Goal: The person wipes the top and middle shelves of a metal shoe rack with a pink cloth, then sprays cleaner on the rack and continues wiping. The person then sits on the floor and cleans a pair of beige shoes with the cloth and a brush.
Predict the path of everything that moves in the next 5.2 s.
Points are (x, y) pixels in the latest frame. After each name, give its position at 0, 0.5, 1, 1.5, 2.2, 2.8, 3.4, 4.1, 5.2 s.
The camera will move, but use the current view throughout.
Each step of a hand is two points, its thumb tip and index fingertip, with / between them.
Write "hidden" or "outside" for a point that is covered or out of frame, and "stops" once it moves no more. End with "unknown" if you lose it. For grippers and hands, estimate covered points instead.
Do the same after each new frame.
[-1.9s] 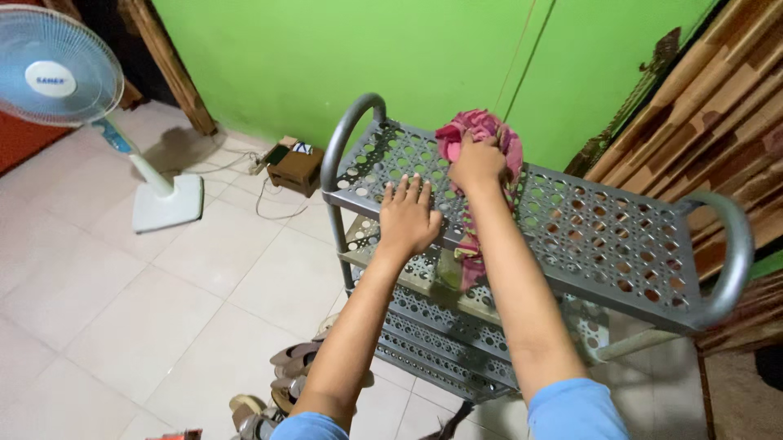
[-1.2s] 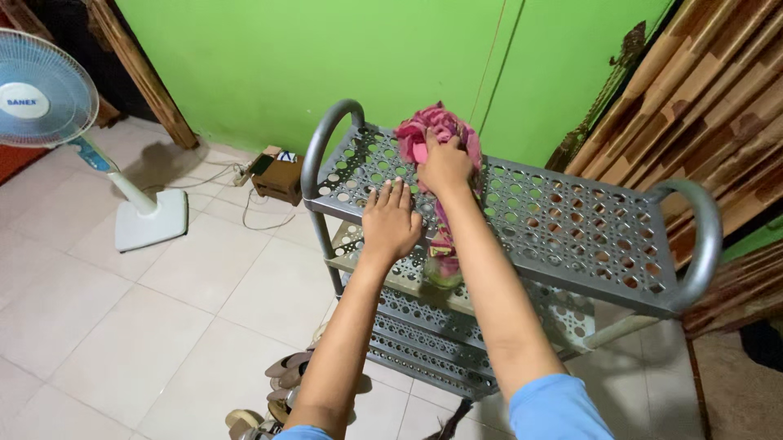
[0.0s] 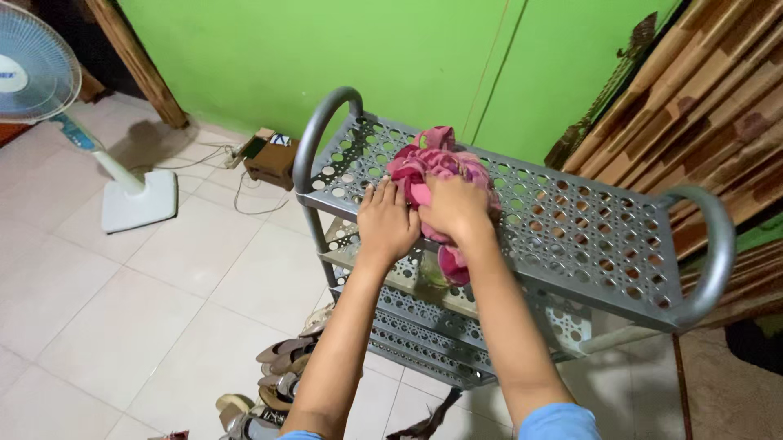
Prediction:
pink patterned cloth: (440, 181) (428, 160) (413, 134) (414, 190) (367, 185) (349, 168) (371, 158) (294, 154) (334, 105)
left hand: (414, 212)/(397, 189) (412, 208)/(397, 183) (408, 206)/(394, 180) (320, 169)/(290, 155) (319, 168)/(312, 176) (302, 179)/(306, 186) (309, 176)/(311, 184) (315, 186)/(314, 180) (291, 186)/(297, 187)
right hand: (427, 207)/(430, 181) (411, 181)/(415, 166) (403, 158)/(405, 130) (411, 222)/(406, 189) (367, 222)/(361, 191) (340, 196)/(335, 171) (353, 182)/(354, 162) (322, 193)/(288, 155) (346, 95)/(358, 86)

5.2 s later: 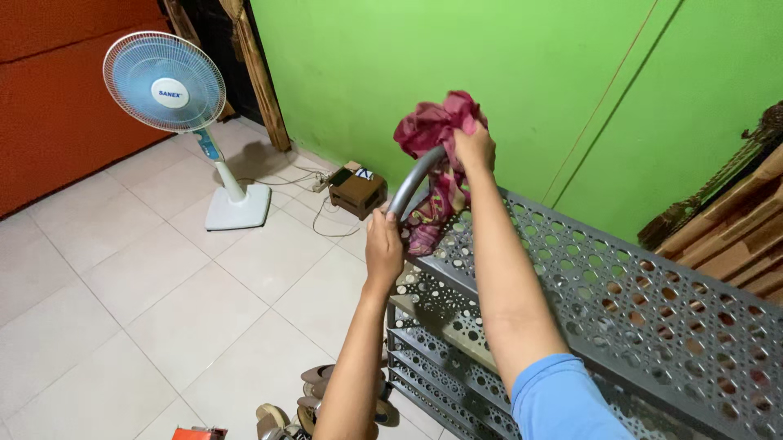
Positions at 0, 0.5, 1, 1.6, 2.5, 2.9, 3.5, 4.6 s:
pink patterned cloth: (440, 137) (441, 138) (420, 179) (504, 239) (623, 209) (628, 262) outside outside
left hand: (389, 214)/(393, 214) (386, 217)/(390, 220) (406, 224)/(406, 216) (463, 250)/(452, 226) (599, 228)/(572, 192) (600, 225)/(571, 183) (662, 286)/(645, 229) outside
right hand: (455, 130)/(468, 121) (450, 140)/(461, 130) (413, 215)/(401, 176) (519, 286)/(523, 238) (597, 238)/(608, 217) (617, 301)/(639, 263) outside outside

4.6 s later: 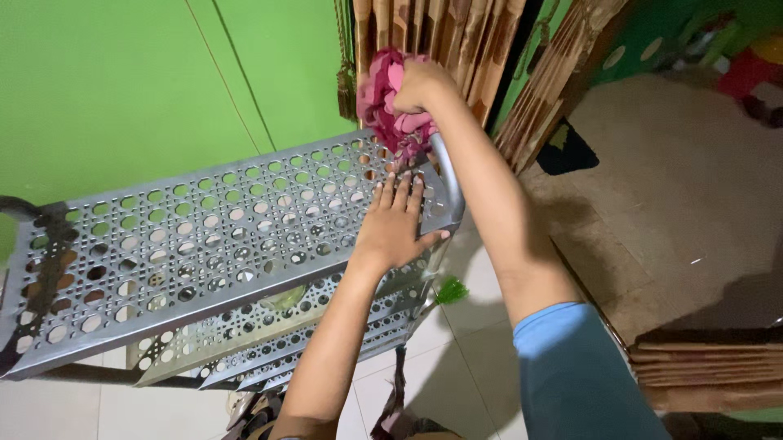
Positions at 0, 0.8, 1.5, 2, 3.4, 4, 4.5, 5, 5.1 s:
pink patterned cloth: (394, 100) (390, 102) (416, 176) (373, 119) (359, 117) (360, 162) (351, 151) (322, 207) (255, 218)
left hand: (446, 234)/(415, 175) (449, 243)/(423, 180) (375, 204)/(347, 162) (354, 238)/(323, 202) (361, 237)/(323, 198) (357, 233)/(318, 197) (345, 229)/(317, 195) (159, 312)/(134, 286) (146, 326)/(126, 297)
right hand: (400, 109)/(411, 81) (398, 104)/(399, 78) (423, 257)/(404, 207) (384, 162)/(387, 106) (372, 160)/(382, 106) (377, 219)/(378, 159) (366, 203)/(363, 149) (333, 264)/(330, 205) (278, 284)/(267, 222)

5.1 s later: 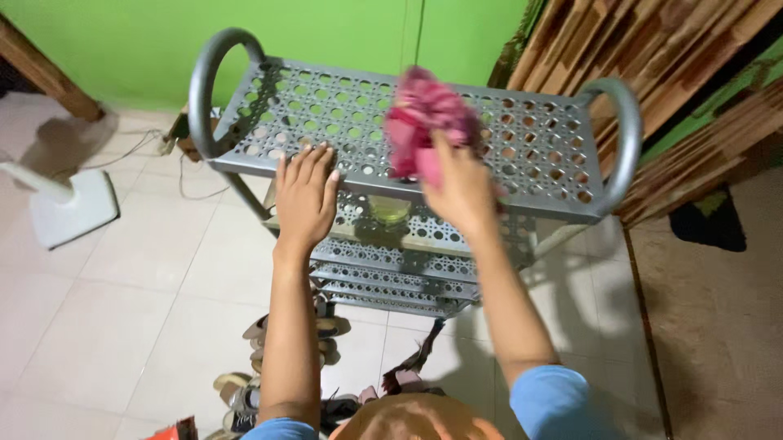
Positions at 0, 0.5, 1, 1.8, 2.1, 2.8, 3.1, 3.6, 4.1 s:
pink patterned cloth: (428, 122) (377, 141) (494, 149) (403, 172) (543, 177) (364, 162) (257, 170) (398, 184) (265, 169)
left hand: (335, 173)/(328, 149) (335, 173)/(324, 154) (341, 166)/(330, 143) (335, 170)/(335, 150) (335, 167)/(328, 144) (242, 161)/(223, 148) (202, 181)/(222, 161) (224, 178)/(239, 166) (223, 182)/(229, 167)
right hand: (423, 182)/(436, 127) (427, 207)/(441, 156) (500, 226)/(549, 166) (416, 190)/(408, 173) (522, 207)/(553, 176) (369, 205)/(356, 158) (267, 197)/(241, 167) (387, 215)/(399, 172) (277, 194)/(249, 161)

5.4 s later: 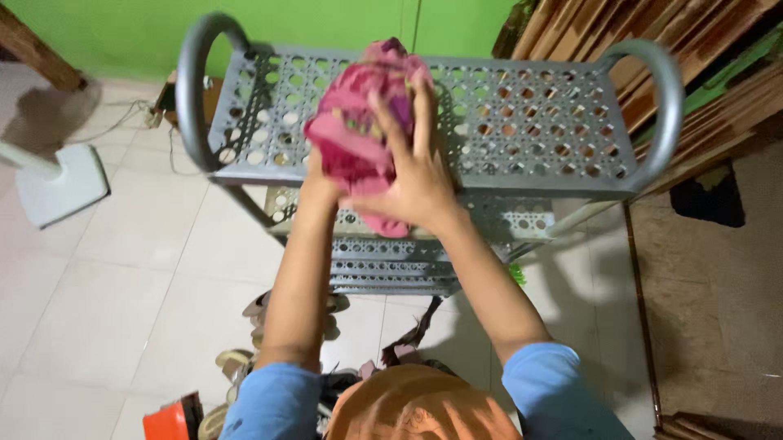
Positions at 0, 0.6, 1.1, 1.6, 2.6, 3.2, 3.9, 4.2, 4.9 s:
pink patterned cloth: (367, 125) (524, 74) (537, 77) (467, 95) (389, 111) (510, 83) (343, 104) (555, 80) (311, 99)
left hand: (391, 143)/(375, 108) (387, 148)/(372, 108) (389, 149)/(372, 109) (392, 147)/(374, 107) (391, 152)/(382, 120) (320, 158)/(302, 124) (312, 147)/(274, 112) (308, 143)/(283, 114) (304, 149)/(280, 118)
right hand: (351, 195)/(385, 98) (526, 108)/(517, 60) (531, 109)/(524, 68) (485, 138)/(476, 93) (410, 151)/(412, 93) (499, 115)/(530, 66) (375, 142)/(363, 89) (543, 108)/(572, 57) (330, 138)/(331, 75)

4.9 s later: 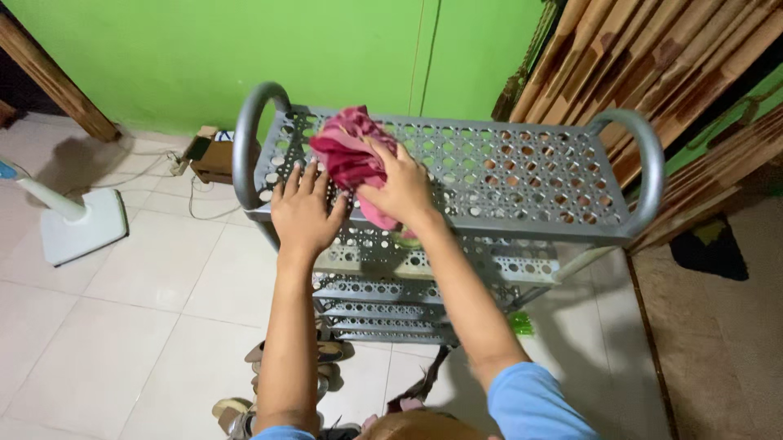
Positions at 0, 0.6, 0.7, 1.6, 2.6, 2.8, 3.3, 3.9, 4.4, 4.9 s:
pink patterned cloth: (355, 153) (532, 136) (495, 125) (542, 146) (278, 132) (279, 128) (280, 171) (284, 143) (329, 174) (469, 168)
left hand: (345, 194)/(326, 168) (340, 190)/(321, 163) (339, 188)/(321, 162) (332, 193)/(308, 165) (328, 198)/(294, 183) (327, 198)/(296, 183) (337, 211)/(295, 185) (346, 218)/(289, 179) (344, 226)/(271, 186) (393, 188)/(370, 148)
right hand: (368, 186)/(373, 134) (525, 167)/(542, 122) (490, 166)/(496, 121) (519, 173)/(546, 121) (279, 154)/(273, 108) (275, 148)/(270, 105) (296, 192)/(279, 153) (291, 157)/(275, 114) (350, 212)/(343, 161) (480, 195)/(489, 146)

